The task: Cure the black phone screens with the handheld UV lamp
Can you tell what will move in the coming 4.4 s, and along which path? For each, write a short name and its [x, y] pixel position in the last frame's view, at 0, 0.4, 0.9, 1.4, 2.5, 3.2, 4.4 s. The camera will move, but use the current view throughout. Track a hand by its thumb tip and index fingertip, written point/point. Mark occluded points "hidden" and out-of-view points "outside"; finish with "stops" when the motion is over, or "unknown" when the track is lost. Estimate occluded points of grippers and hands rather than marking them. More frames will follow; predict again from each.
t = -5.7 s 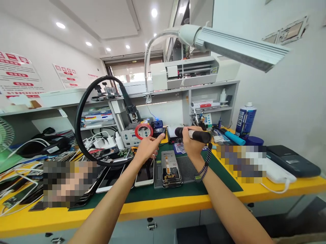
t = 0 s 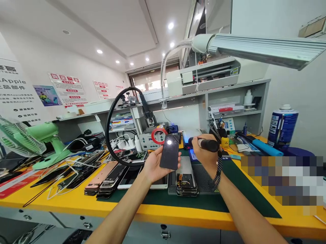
black UV flashlight: [204, 144] [205, 149] [187, 170] [183, 166] [185, 164] [189, 162] [186, 164]
black phone screen: [170, 152] [176, 144] [171, 144] [172, 145] [171, 145] [171, 145] [169, 144]
left hand: [165, 146]/[178, 148] [171, 140]/[179, 142] [165, 140]/[176, 141] [165, 142]/[172, 145] [164, 143]/[170, 144] [164, 142]/[169, 143] [162, 141]/[170, 141]
right hand: [192, 139]/[196, 134] [193, 140]/[195, 140] [176, 160]/[175, 156] [174, 156]/[174, 151] [176, 152]/[178, 147] [179, 150]/[183, 146] [178, 152]/[179, 148]

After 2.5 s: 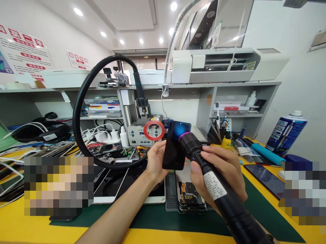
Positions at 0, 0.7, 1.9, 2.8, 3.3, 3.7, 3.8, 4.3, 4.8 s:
black UV flashlight: [215, 184] [219, 180] [219, 185] [214, 187] [211, 190] [204, 193] [204, 193] [201, 192] [204, 187]
black phone screen: [176, 145] [175, 145] [173, 143] [169, 141] [167, 140] [167, 139] [168, 139] [168, 139] [170, 141]
left hand: [166, 141]/[175, 143] [165, 141]/[174, 142] [162, 139]/[174, 140] [160, 137]/[170, 140] [158, 136]/[174, 137] [158, 136]/[173, 137] [158, 136]/[173, 137] [158, 136]/[175, 137] [160, 137]/[168, 143]
right hand: [193, 160]/[203, 155] [197, 157]/[209, 153] [196, 160]/[205, 157] [194, 164]/[198, 161] [191, 169]/[192, 167] [185, 176]/[186, 171] [184, 176]/[184, 172] [183, 174]/[184, 170] [183, 167]/[191, 161]

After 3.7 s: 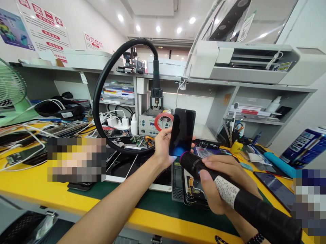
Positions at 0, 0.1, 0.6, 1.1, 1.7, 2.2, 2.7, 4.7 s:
black UV flashlight: [227, 190] [226, 190] [224, 188] [226, 184] [232, 179] [239, 149] [228, 142] [192, 136]
left hand: [173, 128]/[189, 131] [173, 128]/[188, 131] [172, 128]/[190, 131] [174, 130]/[183, 136] [176, 130]/[187, 136] [176, 130]/[193, 134] [173, 128]/[189, 132] [179, 124]/[187, 129]
right hand: [203, 170]/[206, 166] [202, 170]/[204, 166] [202, 168]/[206, 164] [201, 162]/[214, 157] [206, 158]/[224, 153] [220, 138]/[226, 133] [228, 131]/[220, 135] [194, 138]/[197, 138]

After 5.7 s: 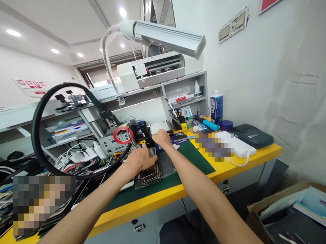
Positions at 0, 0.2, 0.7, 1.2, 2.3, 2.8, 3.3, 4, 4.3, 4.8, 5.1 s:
left hand: [155, 155]/[145, 151] [156, 155]/[146, 150] [159, 156]/[148, 152] [158, 153]/[147, 150] outside outside outside outside outside outside outside

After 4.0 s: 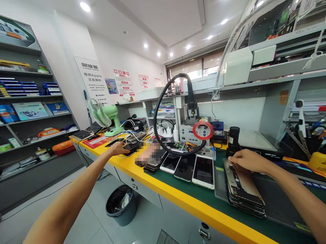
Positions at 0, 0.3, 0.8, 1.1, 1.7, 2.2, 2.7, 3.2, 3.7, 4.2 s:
black UV flashlight: [234, 141] [234, 141] [234, 141] [234, 141] [233, 140] [233, 139] [243, 139] [267, 128] [273, 135] [279, 150]
black phone screen: [129, 146] [127, 148] [120, 148] [116, 157] [184, 142] [223, 129] [216, 134] [213, 136] [219, 138] [221, 138]
left hand: [129, 149]/[126, 146] [128, 151]/[122, 146] [121, 155]/[115, 149] [113, 161]/[112, 160] [178, 143]/[189, 139] [214, 128]/[230, 128] [209, 131]/[224, 132] [208, 130]/[223, 133] [211, 132]/[227, 137] [211, 132]/[225, 135]
right hand: [227, 161]/[233, 165] [227, 161]/[233, 165] [227, 162]/[233, 165] [227, 161]/[231, 163] [234, 148]/[240, 146] [229, 146]/[235, 146] [235, 142]/[240, 143] [246, 127]/[248, 134] [240, 133]/[249, 134] [244, 139]/[253, 137]

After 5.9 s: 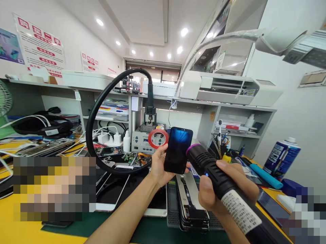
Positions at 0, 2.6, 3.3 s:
black UV flashlight: [232, 200] [231, 203] [195, 210]
black phone screen: [178, 150] [175, 147] [173, 143]
left hand: [168, 145]/[183, 150] [164, 142]/[179, 143] [163, 140]/[182, 143]
right hand: [200, 173]/[220, 164] [196, 184]/[206, 171] [181, 200]/[186, 189]

